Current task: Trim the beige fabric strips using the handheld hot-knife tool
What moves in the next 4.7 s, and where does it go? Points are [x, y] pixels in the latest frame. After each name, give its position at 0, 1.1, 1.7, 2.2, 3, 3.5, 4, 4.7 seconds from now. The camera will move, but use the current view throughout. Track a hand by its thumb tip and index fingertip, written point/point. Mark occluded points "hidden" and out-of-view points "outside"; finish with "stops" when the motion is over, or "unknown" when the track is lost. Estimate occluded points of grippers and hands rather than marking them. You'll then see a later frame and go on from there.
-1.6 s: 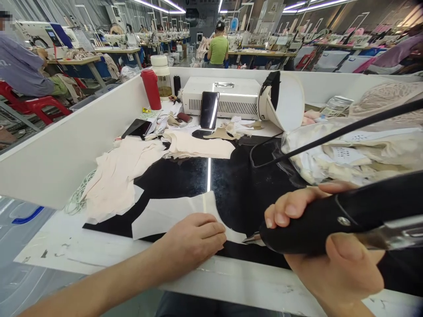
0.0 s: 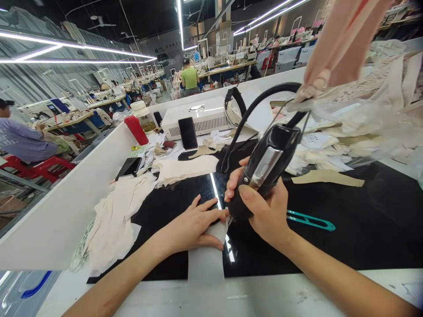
black handheld hot-knife tool: [263, 172] [259, 173] [257, 176] [259, 182] [254, 183] [251, 185] [264, 167] [260, 177]
translucent beige curved fabric piece: [208, 251] [205, 254] [205, 256] [205, 256] [203, 258] [203, 258] [208, 261] [212, 237]
left hand: [227, 254]/[228, 225] [224, 249]/[226, 228] [222, 251]/[228, 226] [222, 252]/[229, 224] [219, 253]/[224, 231] [219, 252]/[230, 223] [210, 243]/[208, 248] [197, 234]/[213, 232]
right hand: [229, 184]/[240, 169] [229, 187]/[237, 168] [226, 189]/[235, 172] [228, 200]/[233, 177] [224, 203]/[228, 178] [220, 203]/[223, 183] [230, 186]/[237, 168] [229, 197]/[235, 176]

